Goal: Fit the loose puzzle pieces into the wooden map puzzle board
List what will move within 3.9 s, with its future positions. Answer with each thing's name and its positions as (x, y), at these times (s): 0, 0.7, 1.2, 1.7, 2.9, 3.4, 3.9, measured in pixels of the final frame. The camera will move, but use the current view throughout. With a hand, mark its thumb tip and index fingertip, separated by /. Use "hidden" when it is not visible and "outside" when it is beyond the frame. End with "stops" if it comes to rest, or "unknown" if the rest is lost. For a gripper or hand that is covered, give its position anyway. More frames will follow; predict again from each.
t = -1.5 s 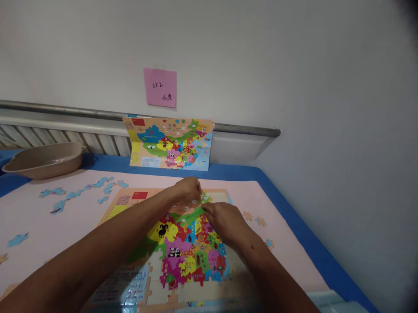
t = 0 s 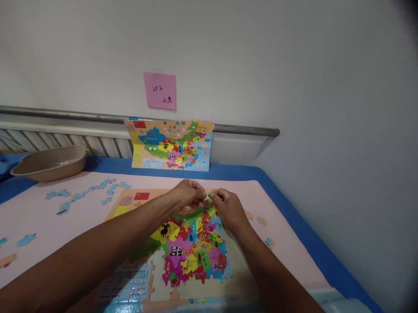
right hand: (212, 193)/(210, 201) (213, 199)/(211, 205) (213, 207)/(211, 215) (212, 208)/(209, 215) (209, 211)/(202, 209) stops

